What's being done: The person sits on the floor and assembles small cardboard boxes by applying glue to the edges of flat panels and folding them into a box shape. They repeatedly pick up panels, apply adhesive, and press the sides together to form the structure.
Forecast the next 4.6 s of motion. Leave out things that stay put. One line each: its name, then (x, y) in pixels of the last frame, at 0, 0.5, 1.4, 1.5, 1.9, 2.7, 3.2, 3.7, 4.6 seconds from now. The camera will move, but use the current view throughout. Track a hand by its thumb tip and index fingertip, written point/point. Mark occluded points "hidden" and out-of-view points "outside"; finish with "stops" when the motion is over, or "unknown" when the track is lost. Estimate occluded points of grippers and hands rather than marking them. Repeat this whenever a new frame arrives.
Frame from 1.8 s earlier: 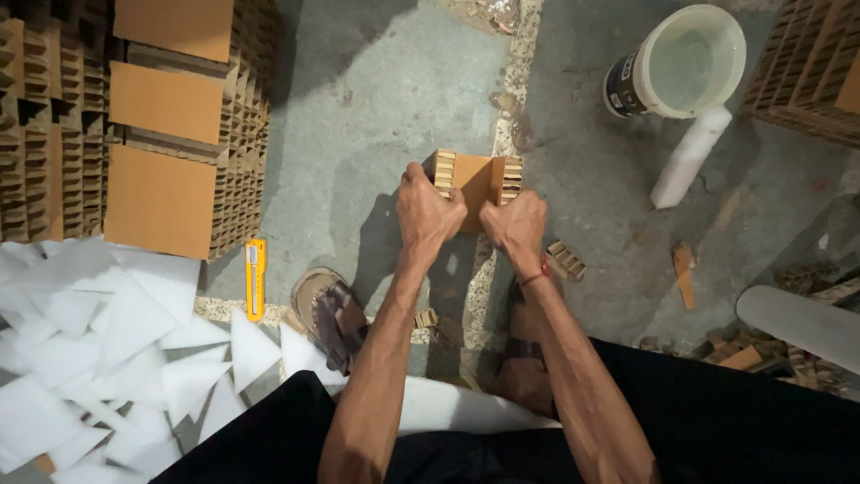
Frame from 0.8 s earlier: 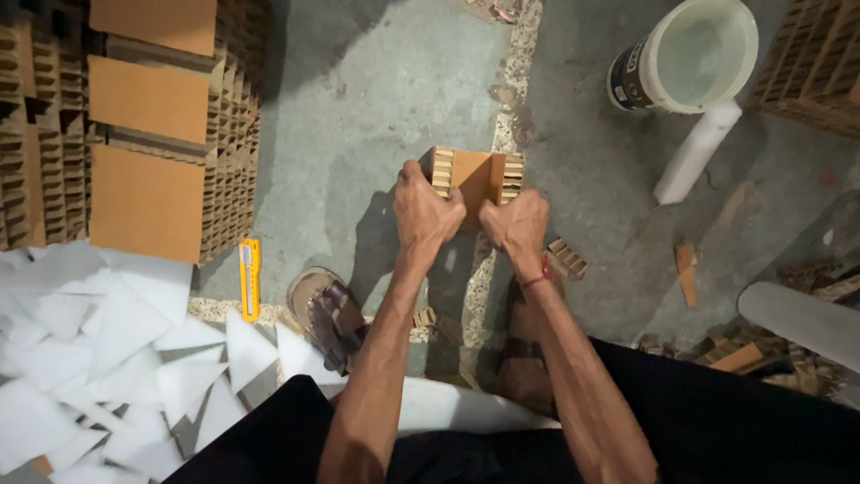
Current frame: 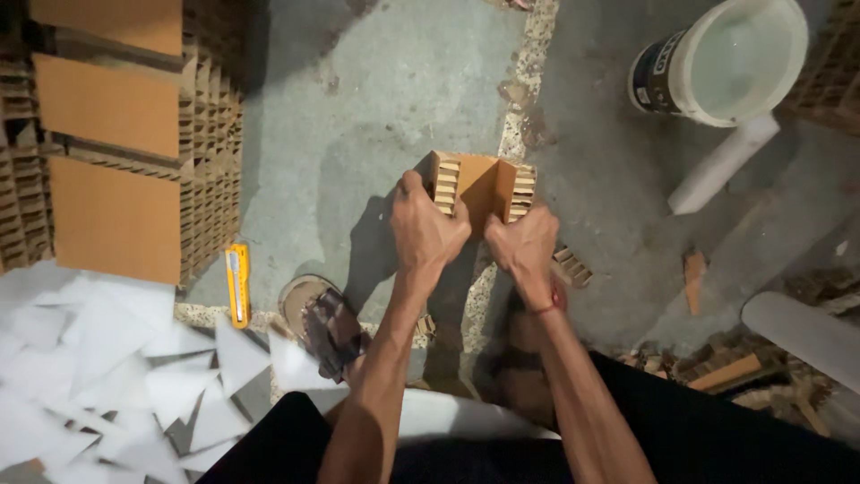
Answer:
folded U-shaped honeycomb cardboard piece: (481, 186) (478, 178) (484, 231) (485, 229) (477, 223) (467, 227) (465, 224) (467, 224) (465, 271)

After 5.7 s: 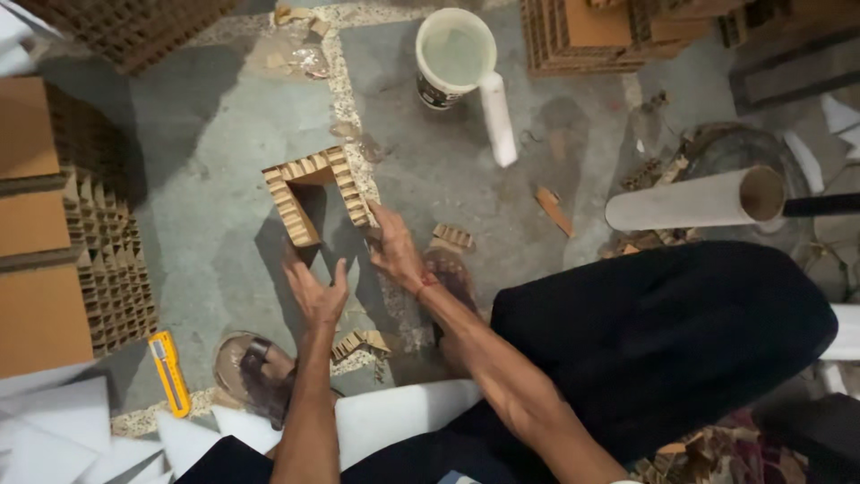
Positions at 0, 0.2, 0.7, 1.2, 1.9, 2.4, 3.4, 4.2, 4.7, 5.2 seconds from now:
folded U-shaped honeycomb cardboard piece: (314, 188) (317, 189) (317, 189) (317, 189) (317, 189) (317, 189) (317, 189) (317, 189) (317, 189) (350, 211)
thin rubber band: hidden hidden hidden hidden hidden hidden (320, 239) (332, 217) (333, 231) (367, 242)
left hand: (343, 261)/(285, 241) (341, 270)/(270, 248) (216, 266)/(143, 273) (302, 201)/(236, 184) (386, 205)/(374, 180) (441, 230)/(416, 208) (246, 265)/(190, 191) (287, 238)/(261, 166) (287, 254)/(272, 188) (322, 252)/(312, 243)
right hand: (375, 243)/(371, 202) (400, 222)/(399, 210) (476, 243)/(485, 237) (489, 262)/(498, 263) (474, 239)/(490, 238) (461, 220)/(459, 230) (390, 212)/(362, 150) (368, 199)/(351, 121) (376, 217)/(350, 140) (384, 233)/(371, 186)

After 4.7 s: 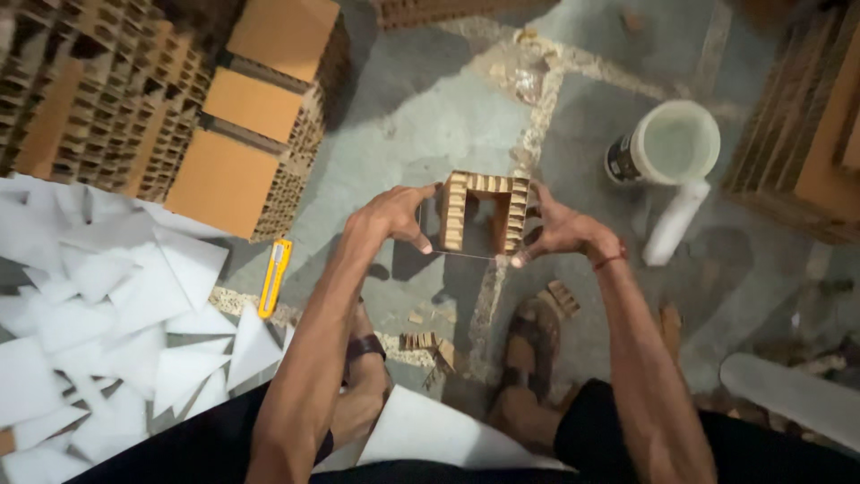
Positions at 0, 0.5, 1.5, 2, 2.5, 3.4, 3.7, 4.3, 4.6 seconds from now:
folded U-shaped honeycomb cardboard piece: (485, 208) (495, 245) (481, 251) (482, 252) (481, 250) (483, 235) (479, 233) (475, 238) (475, 241)
thin rubber band: (470, 255) (489, 277) (483, 263) (479, 253) (482, 254) (480, 248) (479, 247) stops
left hand: (422, 255)/(439, 189) (443, 261)/(439, 249) (467, 255)/(448, 190) (461, 267)/(456, 202) (466, 255)/(456, 201) (460, 263)/(430, 181) (460, 261)/(428, 188) (451, 255)/(430, 247) (452, 257)/(430, 249)
right hand: (518, 267)/(529, 181) (512, 281)/(523, 230) (484, 270)/(529, 223) (496, 256)/(523, 211) (501, 246)/(532, 204) (495, 252)/(536, 210) (494, 248)/(534, 205) (486, 254)/(532, 204) (484, 253)/(533, 206)

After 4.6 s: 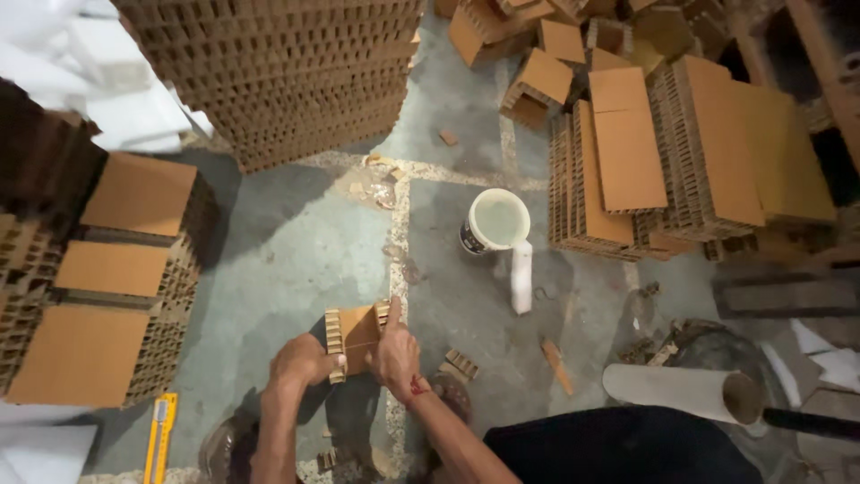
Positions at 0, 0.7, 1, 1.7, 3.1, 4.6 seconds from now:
folded U-shaped honeycomb cardboard piece: (357, 339) (361, 344) (363, 375) hidden hidden hidden
flat three-section cardboard panel: (112, 268) (112, 268) (112, 268) (112, 268) (324, 326) (354, 312)
white foam glue applicator: (521, 277) (521, 277) (521, 277) (521, 277) (521, 277) (548, 228)
left hand: (342, 361)/(319, 361) (305, 343)/(279, 342) (298, 344)/(274, 351) (258, 343)/(248, 363) (236, 365)/(255, 354) (269, 327)/(266, 338)
right hand: (371, 348)/(401, 295) (385, 347)/(396, 333) (389, 358)/(394, 341) (564, 18)/(566, 31) (360, 321)/(392, 265) (563, 228)/(552, 230)

